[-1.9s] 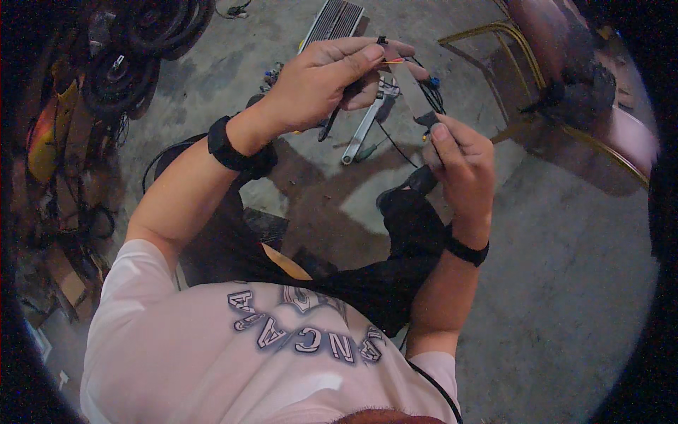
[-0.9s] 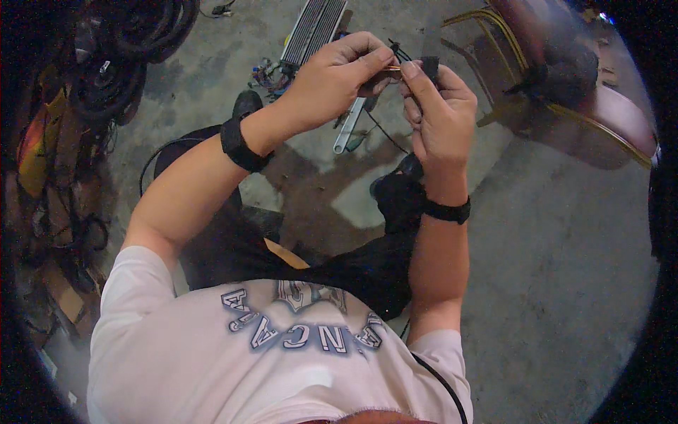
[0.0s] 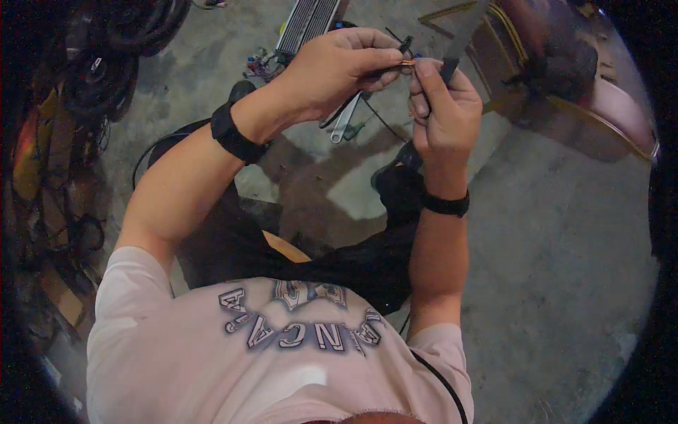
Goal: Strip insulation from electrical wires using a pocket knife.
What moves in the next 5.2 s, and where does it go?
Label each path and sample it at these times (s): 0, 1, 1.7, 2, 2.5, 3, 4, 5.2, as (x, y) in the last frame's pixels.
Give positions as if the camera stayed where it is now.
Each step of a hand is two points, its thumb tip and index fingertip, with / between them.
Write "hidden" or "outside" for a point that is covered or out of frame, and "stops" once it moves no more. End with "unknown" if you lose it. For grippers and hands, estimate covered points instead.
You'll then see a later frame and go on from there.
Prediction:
black-handled knife: (451, 60) (469, 60) (452, 65) (451, 77) (483, 78) (475, 85) (490, 55) (477, 81)
black cable with colored wire ends: (399, 65) (414, 58) (405, 56) (399, 57) (422, 62) (425, 57) (414, 29) (414, 61)
left hand: (396, 50)/(403, 55) (408, 46)/(416, 57) (401, 41)/(410, 54) (397, 38)/(413, 52) (418, 78)/(419, 80) (418, 59)/(420, 67) (432, 42)/(435, 48) (419, 82)/(423, 74)
right hand: (425, 62)/(421, 62) (437, 67)/(437, 61) (419, 77)/(423, 74) (415, 80)/(422, 77) (451, 78)/(456, 79) (446, 84)/(457, 88) (452, 49)/(450, 47) (442, 78)/(440, 78)

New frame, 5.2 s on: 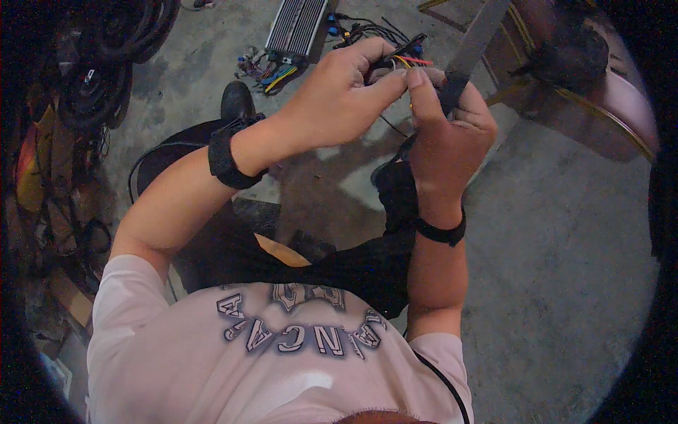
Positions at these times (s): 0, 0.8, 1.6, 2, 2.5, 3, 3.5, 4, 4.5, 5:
black-handled knife: (458, 74) (450, 83) (467, 87) (439, 86) (474, 69) (457, 69) (454, 69) (435, 92) (429, 56) (414, 49)
black cable with colored wire ends: (392, 57) (390, 77) (403, 60) (399, 49) (395, 52) (397, 56) (399, 48) (390, 57) (363, 61) (370, 72)
left hand: (399, 78)/(404, 69) (398, 96)/(392, 90) (397, 63)/(406, 84) (395, 57)/(408, 66) (409, 73)/(410, 78) (408, 84)/(410, 76) (407, 69)/(414, 62) (389, 64)/(389, 90) (383, 78)/(396, 84) (390, 91)/(384, 79)
right hand: (420, 73)/(420, 73) (420, 79)/(433, 79) (421, 77)/(434, 85) (396, 81)/(413, 92) (432, 62)/(435, 55) (414, 66)/(429, 62) (412, 68)/(423, 69) (400, 91)/(409, 90) (425, 63)/(409, 61) (390, 61)/(383, 62)

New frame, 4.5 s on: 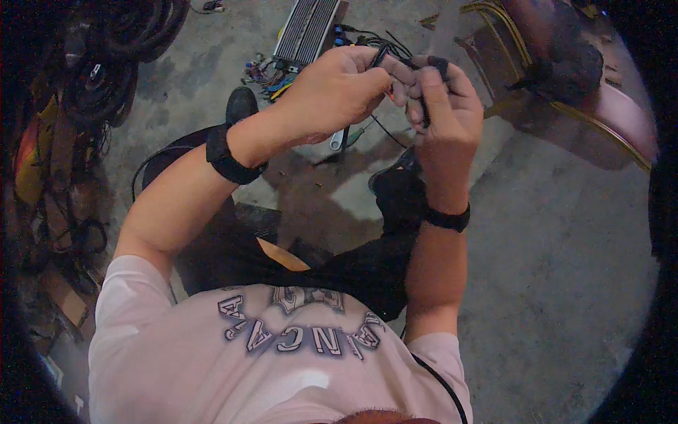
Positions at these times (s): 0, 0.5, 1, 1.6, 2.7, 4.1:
black-handled knife: (438, 60) (425, 54) (457, 55) (451, 52) (441, 52) (452, 54)
black cable with colored wire ends: (377, 64) (382, 74) (386, 79) (392, 81) (395, 80) (391, 76)
left hand: (395, 80)/(407, 86) (401, 94)/(393, 83) (399, 98)/(385, 103) (406, 93)/(397, 106) (408, 95)/(412, 98) (392, 61)/(382, 91)
right hand: (435, 67)/(419, 66) (403, 63)/(395, 65) (419, 60)/(415, 65) (422, 62)/(421, 66) (414, 96)/(410, 75) (421, 69)/(420, 77)

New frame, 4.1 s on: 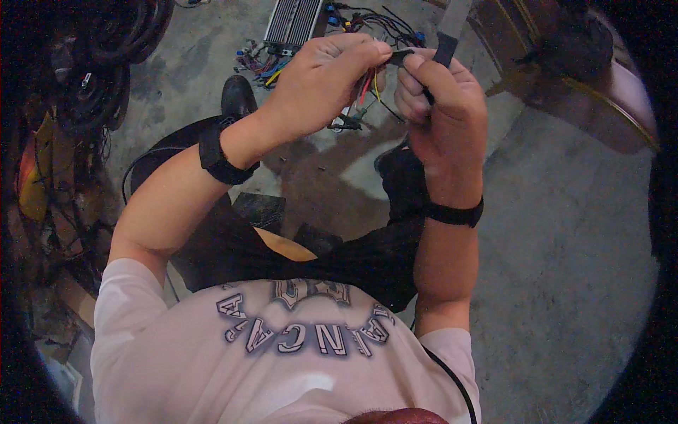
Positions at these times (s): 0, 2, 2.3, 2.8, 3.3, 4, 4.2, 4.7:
black-handled knife: (448, 38) (438, 44) (434, 42) (440, 42) (438, 44) (425, 38) (427, 34) (444, 31)
black cable with colored wire ends: (381, 64) (374, 75) (374, 69) (390, 65) (387, 61) (370, 58) (370, 55) (390, 52)
left hand: (382, 47)/(373, 80) (373, 54)/(381, 70) (365, 52)/(376, 70) (383, 63)/(382, 60) (373, 66)/(374, 51) (359, 69)/(354, 52) (364, 66)/(357, 49) (384, 59)/(383, 60)
right hand: (414, 56)/(414, 63) (417, 64)/(415, 74) (416, 62)/(420, 78) (420, 61)/(419, 73) (410, 57)/(417, 75) (386, 57)/(389, 66) (390, 52)/(388, 65) (413, 48)/(412, 53)

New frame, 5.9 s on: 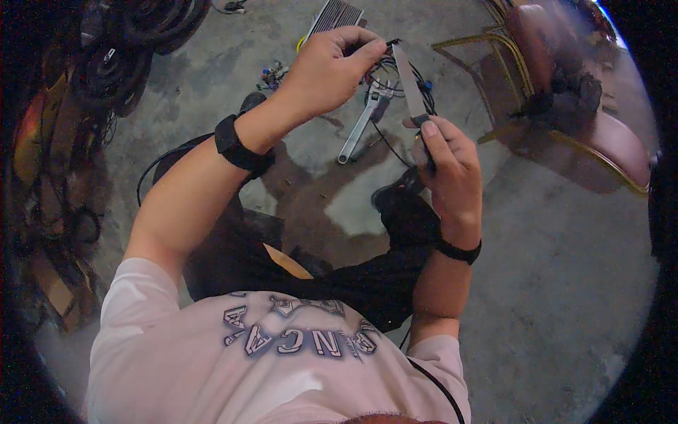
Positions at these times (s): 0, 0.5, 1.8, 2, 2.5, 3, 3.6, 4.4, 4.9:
black-handled knife: (418, 113) (421, 129) (412, 137) (410, 137) (409, 135) (408, 127) (406, 121) (414, 127) (413, 123)
black cable with colored wire ends: (383, 49) (393, 68) (388, 74) (390, 75) (388, 77) stops
left hand: (383, 46)/(383, 52) (389, 72)/(386, 69) (388, 71)/(387, 82) (392, 71)/(394, 83) (386, 63)/(404, 75) (380, 60)/(402, 67) (380, 55)/(398, 50) (385, 51)/(417, 60) (386, 57)/(404, 71)
right hand: (429, 124)/(413, 131) (430, 141)/(418, 149) (421, 148)/(413, 151) (416, 150)/(405, 156) (417, 145)/(403, 154) (415, 140)/(408, 137) (414, 132)/(408, 129) (422, 139)/(411, 136) (421, 134)/(415, 131)

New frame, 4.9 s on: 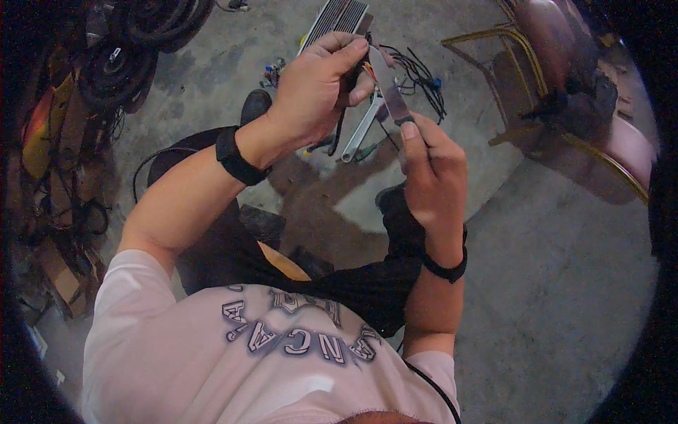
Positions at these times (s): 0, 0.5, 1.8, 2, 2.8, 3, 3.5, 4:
black-handled knife: (400, 114) (390, 121) (394, 125) (401, 124) (417, 111) (436, 99) (443, 82) (441, 117)
black cable with colored wire ends: (361, 59) (358, 61) (382, 108) (386, 104) (391, 91) (396, 98) (410, 90) (416, 95)
left hand: (362, 39)/(386, 55) (356, 52)/(366, 73) (385, 95)/(385, 114) (387, 91)/(393, 110) (391, 73)/(403, 87) (403, 83)/(404, 94) (413, 77)/(410, 83) (414, 99)/(411, 97)
right hand: (408, 127)/(405, 124) (399, 132)/(397, 130) (400, 132)/(397, 144) (406, 130)/(400, 141) (419, 119)/(413, 126) (424, 105)/(418, 112) (427, 86)/(419, 87) (441, 91)/(432, 97)

